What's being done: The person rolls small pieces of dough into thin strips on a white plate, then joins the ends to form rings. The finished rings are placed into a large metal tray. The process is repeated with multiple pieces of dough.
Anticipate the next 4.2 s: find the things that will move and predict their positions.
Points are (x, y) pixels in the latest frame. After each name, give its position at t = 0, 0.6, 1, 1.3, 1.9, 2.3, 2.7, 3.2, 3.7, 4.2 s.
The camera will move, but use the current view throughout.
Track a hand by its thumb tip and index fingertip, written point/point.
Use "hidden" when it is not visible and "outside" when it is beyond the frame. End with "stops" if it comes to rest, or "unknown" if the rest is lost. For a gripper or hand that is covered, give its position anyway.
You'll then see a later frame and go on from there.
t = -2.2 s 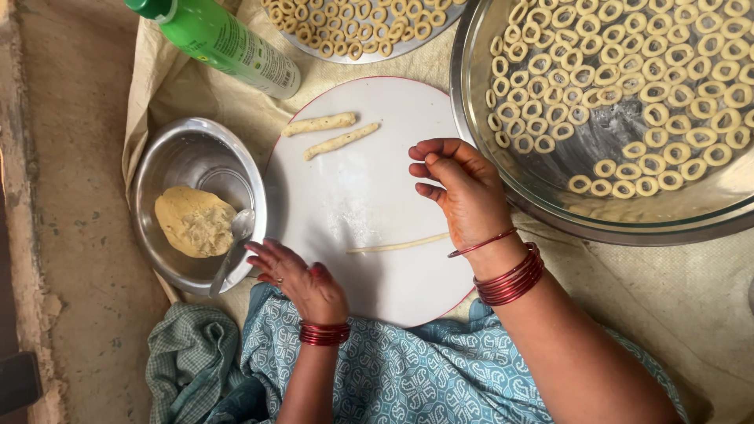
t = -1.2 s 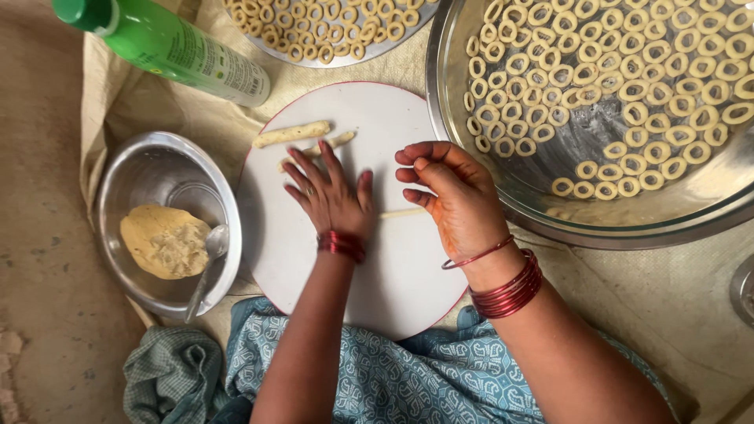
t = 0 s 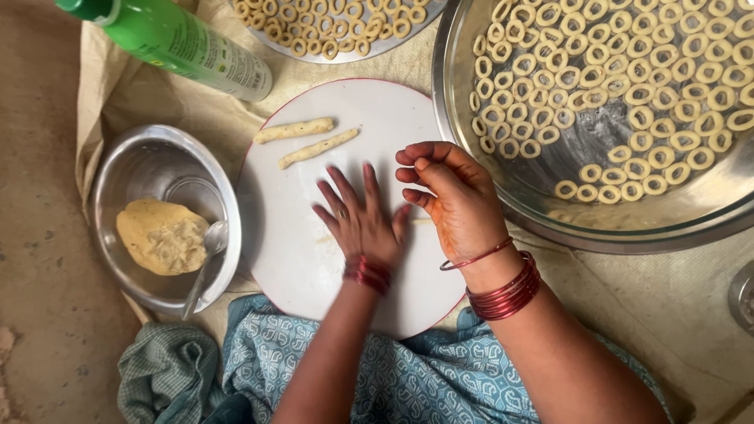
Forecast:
thin dough strip: (383, 228) (378, 239) (383, 264) (384, 256) (375, 205) (389, 255) (336, 274) stops
left hand: (407, 209)/(363, 165) (417, 238)/(377, 190) (321, 287)/(267, 254) (360, 255)/(310, 230) (357, 156)/(306, 124) (353, 254)/(307, 224) (225, 308)/(216, 250) (205, 292)/(267, 234) (204, 305)/(275, 233) (225, 305)/(285, 239)
right hand: (423, 165)/(415, 157) (428, 161)/(419, 153) (425, 167)/(417, 157) (421, 168)/(413, 160) (425, 161)/(417, 152) (425, 162)/(416, 153) (417, 165)/(409, 157) (376, 197)/(367, 183) (355, 285)/(290, 284) (359, 295)/(315, 296)

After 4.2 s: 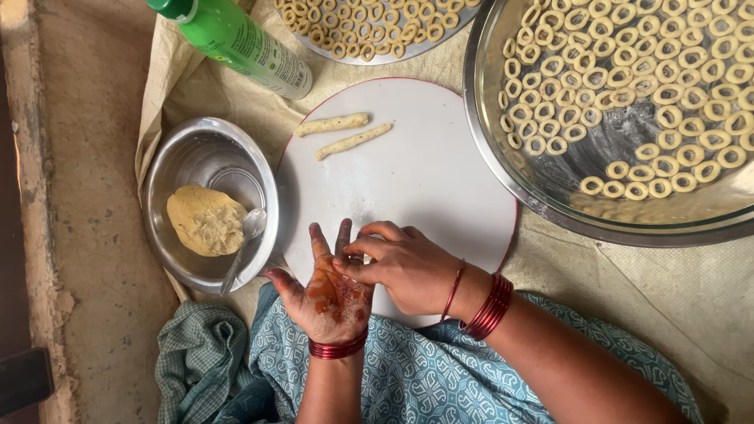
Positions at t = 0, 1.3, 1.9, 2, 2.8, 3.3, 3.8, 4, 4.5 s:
tiny dough scrap: hidden hidden (369, 231) (374, 221) (434, 184) hidden hidden hidden hidden
left hand: (266, 273)/(320, 221) (344, 250)/(340, 248) (358, 232)/(364, 228) (364, 224)/(369, 222) (463, 240)/(428, 195) (445, 213)/(420, 167) (447, 240)/(424, 205) (457, 268)/(430, 219) (384, 205)/(385, 192)
right hand: (386, 275)/(345, 273) (413, 236)/(442, 185) (436, 192)/(446, 198) (448, 172)/(458, 178) (463, 145)/(469, 139) (468, 141)/(475, 133) (469, 141)/(475, 132) (468, 141)/(472, 135) (462, 144)/(467, 140)

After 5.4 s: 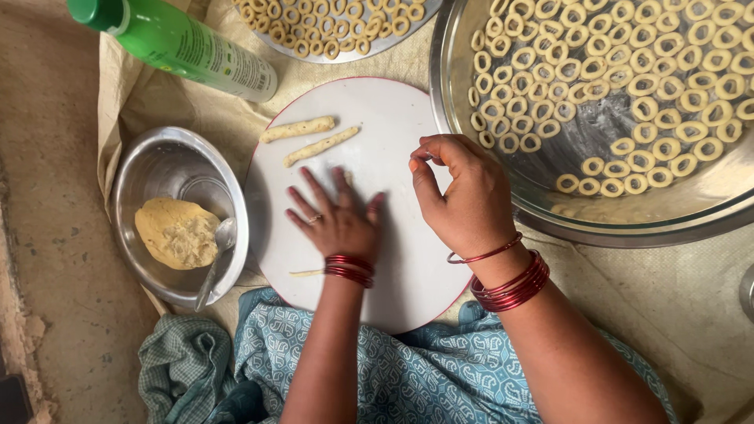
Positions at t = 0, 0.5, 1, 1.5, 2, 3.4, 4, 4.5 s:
thin dough strip: (311, 272) (311, 272) (311, 272) (311, 272) (311, 272) (311, 272) (311, 272) (338, 282)
tiny dough scrap: (350, 178) (362, 180) (361, 191) (360, 200) hidden (298, 226) stops
left hand: (382, 199)/(338, 168) (405, 242)/(373, 216) (347, 243)/(359, 187) (367, 226)/(338, 186) (445, 261)/(411, 212) (338, 225)/(292, 206) (355, 235)/(318, 204) (334, 278)/(326, 266)
right hand: (417, 164)/(422, 160) (419, 163)/(424, 158) (416, 164)/(421, 159) (412, 166)/(416, 159) (411, 167)/(416, 160) (410, 167)/(413, 164) (408, 173)/(412, 168) (397, 180)/(401, 176)

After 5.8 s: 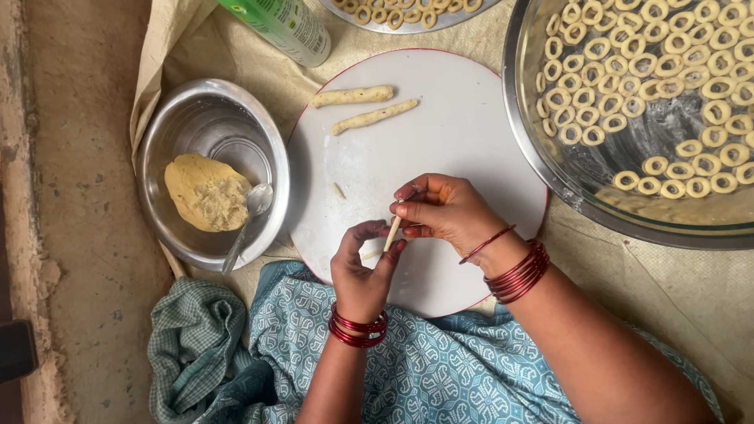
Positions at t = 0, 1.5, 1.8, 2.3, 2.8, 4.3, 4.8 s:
thin dough strip: (371, 256) (371, 256) (371, 256) (371, 256) (371, 256) (397, 240) (408, 219)
small dough ring piece: (392, 232) (393, 211) (391, 209) (391, 207) (395, 204) (437, 174) (437, 174)
left hand: (396, 245)/(385, 227) (383, 224)/(382, 204) (378, 222)/(376, 212) (380, 219)/(385, 211) (369, 216)/(379, 204) (385, 234)/(393, 233) (399, 240)/(392, 233)
right hand: (404, 207)/(399, 201) (395, 215)/(383, 185) (395, 216)/(388, 180) (401, 206)/(394, 172) (400, 207)/(396, 175) (408, 234)/(401, 226) (409, 207)/(401, 197)

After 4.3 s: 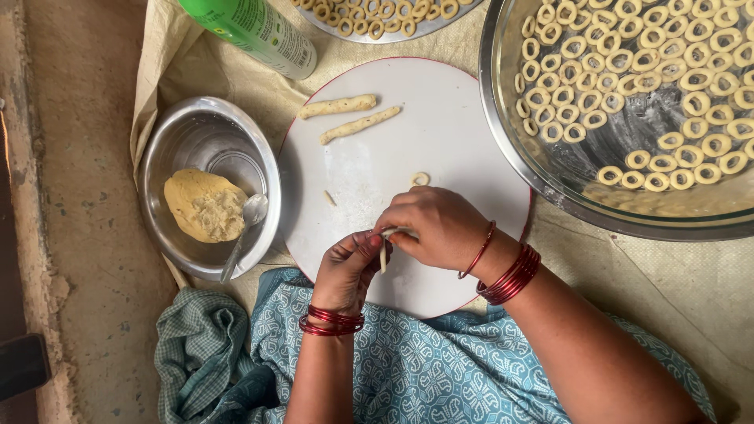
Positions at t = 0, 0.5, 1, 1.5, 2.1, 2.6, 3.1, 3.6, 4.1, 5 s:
thin dough strip: (384, 244) (395, 223) hidden hidden hidden hidden hidden hidden (392, 266) (361, 245)
left hand: (374, 239)/(381, 238) (388, 244)/(381, 237) (319, 227)/(372, 204) (327, 233)/(395, 185) (340, 232)/(377, 188) (324, 262)/(380, 190) (324, 232)/(386, 189) (329, 238)/(401, 192) (352, 233)/(398, 194) (327, 225)/(392, 202)
right hand: (392, 238)/(385, 230) (392, 211)/(384, 202) (378, 236)/(372, 210) (326, 228)/(335, 165) (318, 305)/(288, 263) (308, 322)/(279, 269) (321, 244)/(317, 185) (336, 259)/(321, 207) (387, 197)/(381, 186) (369, 247)/(364, 229)

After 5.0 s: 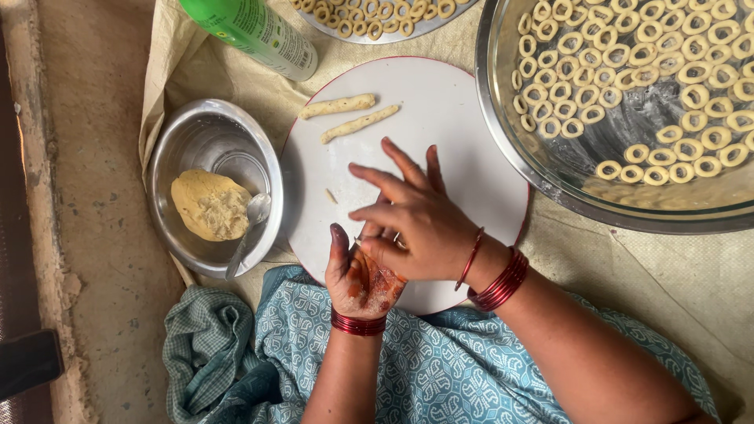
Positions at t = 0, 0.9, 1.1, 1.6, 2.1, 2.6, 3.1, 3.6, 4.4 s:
thin dough strip: (359, 244) (361, 204) (363, 205) (359, 215) (353, 219) (357, 224) (350, 218) (354, 223) (347, 224)
left hand: (328, 225)/(392, 201) (344, 225)/(348, 207) (344, 225)/(350, 204) (339, 230)/(342, 212) (334, 232)/(341, 206) (344, 243)/(341, 234) (329, 231)/(333, 215) (331, 226)/(340, 214) (327, 229)/(328, 215)
right hand: (367, 246)/(363, 227) (390, 184)/(367, 190) (388, 186)/(368, 192) (383, 193)/(367, 200) (380, 198)/(367, 202) (379, 201)/(364, 209) (377, 199)/(364, 205) (376, 198)/(363, 207) (372, 210)/(366, 194)

